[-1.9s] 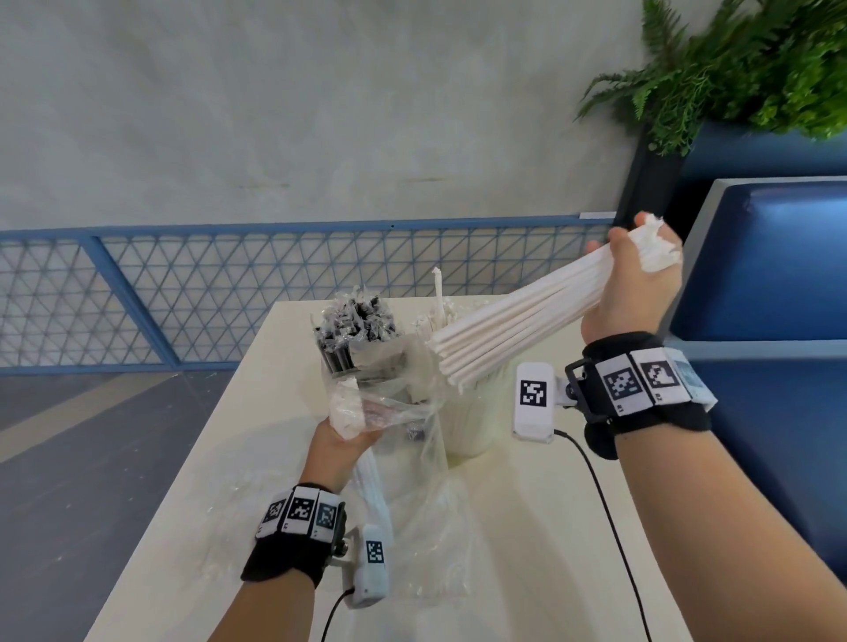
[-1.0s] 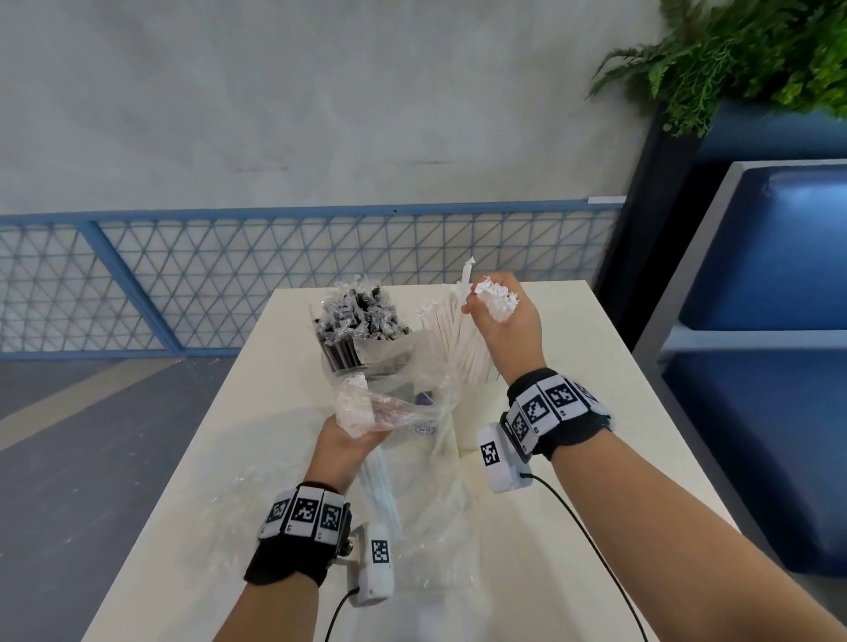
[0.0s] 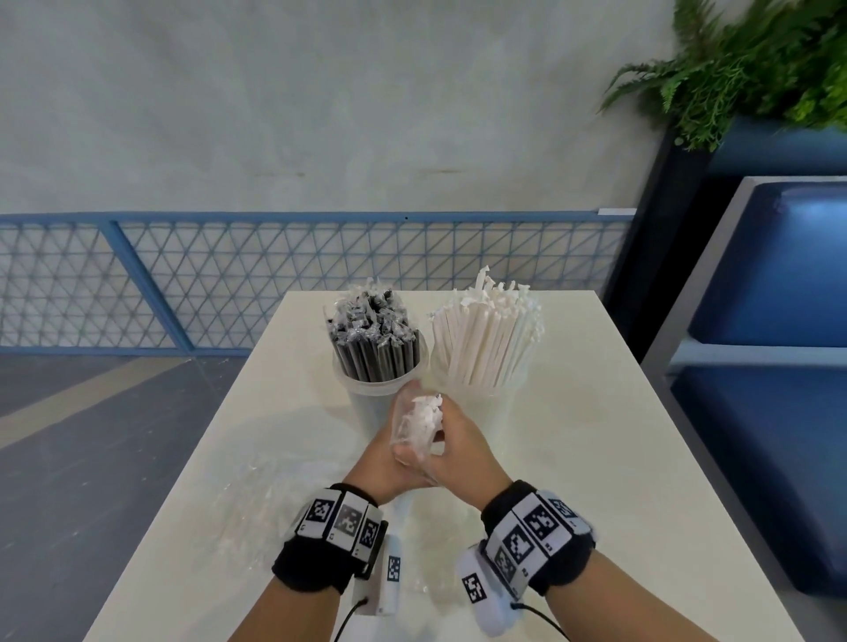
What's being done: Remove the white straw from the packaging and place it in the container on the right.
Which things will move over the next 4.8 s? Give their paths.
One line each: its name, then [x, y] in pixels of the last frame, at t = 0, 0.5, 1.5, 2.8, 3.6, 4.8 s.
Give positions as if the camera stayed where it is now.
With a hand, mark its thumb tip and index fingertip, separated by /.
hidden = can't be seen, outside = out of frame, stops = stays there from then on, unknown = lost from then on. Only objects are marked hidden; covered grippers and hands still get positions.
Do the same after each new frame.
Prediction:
small bunch of white wrapped straws: [418, 430] [468, 393] [486, 329] hidden hidden hidden
clear plastic straw bag: [426, 496] [429, 482] [408, 448] [388, 460] [353, 527] [435, 554]
left hand: [457, 482]/[431, 395] [460, 461]/[445, 404] [385, 416]/[376, 402] [335, 434]/[238, 408] [295, 473]/[297, 489] [368, 598]/[351, 496]
right hand: [395, 448]/[408, 398] [505, 329]/[492, 350] [463, 301]/[471, 318] [470, 455]/[465, 445] [375, 554]/[386, 490] [406, 628]/[401, 526]

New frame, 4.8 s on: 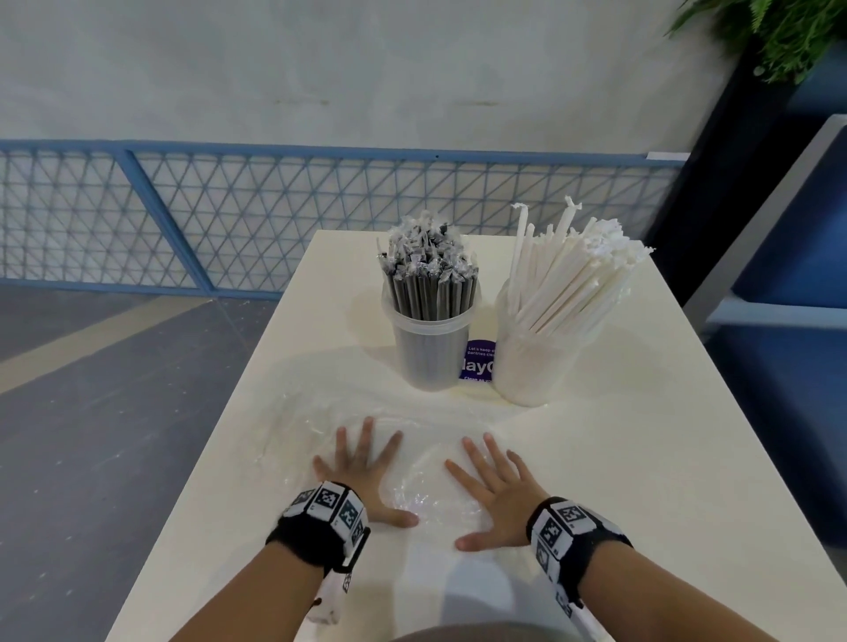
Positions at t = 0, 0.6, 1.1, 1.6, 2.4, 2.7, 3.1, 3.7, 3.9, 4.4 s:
bunch of white wrapped straws: [559, 294] [559, 294] [592, 270] [600, 247] [577, 277] [579, 272] [594, 240] [570, 282] [580, 257] [567, 284]
left hand: [417, 525]/[396, 432] [497, 426]/[464, 346] [581, 331]/[525, 246] [600, 314]/[552, 258] [563, 334]/[514, 251] [582, 318]/[550, 258] [599, 261]/[556, 201] [570, 302]/[559, 261] [580, 258]/[556, 219] [560, 308]/[537, 256]
right hand: [457, 553]/[448, 462] [513, 435]/[527, 399] [558, 316]/[597, 261] [567, 282]/[603, 251] [556, 317]/[620, 257] [551, 296]/[574, 272] [586, 236]/[609, 204] [551, 279]/[579, 244] [581, 236]/[599, 212] [554, 301]/[590, 244]

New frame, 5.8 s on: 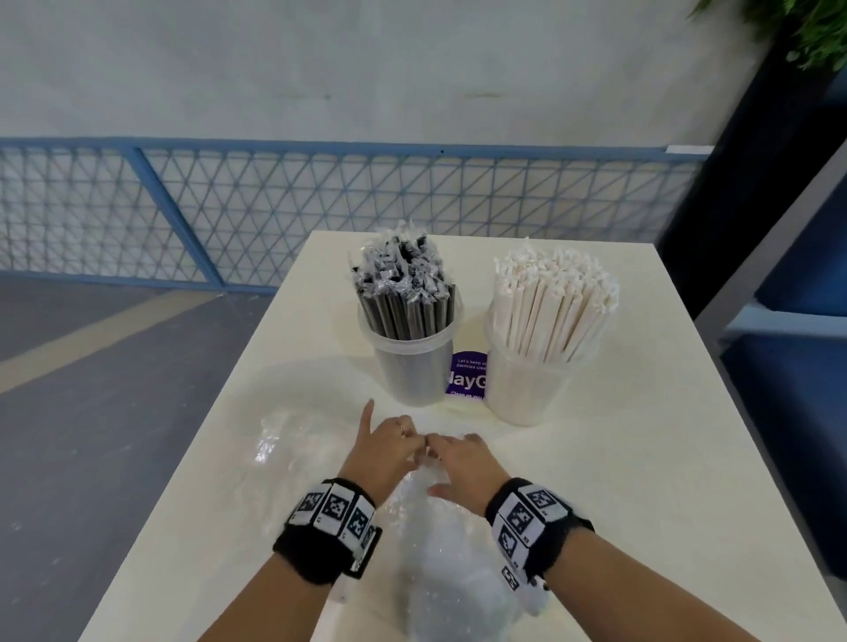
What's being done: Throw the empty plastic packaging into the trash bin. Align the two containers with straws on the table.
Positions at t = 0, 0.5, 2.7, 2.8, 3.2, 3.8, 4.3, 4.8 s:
clear plastic straw bag: [430, 523] [362, 460] hidden hidden hidden hidden hidden outside
clear plastic straw bag: [291, 457] [304, 351] hidden hidden hidden hidden hidden hidden
left hand: [412, 464]/[418, 457] [343, 440]/[299, 414] unknown
right hand: [425, 480]/[423, 441] [413, 434]/[413, 439] unknown

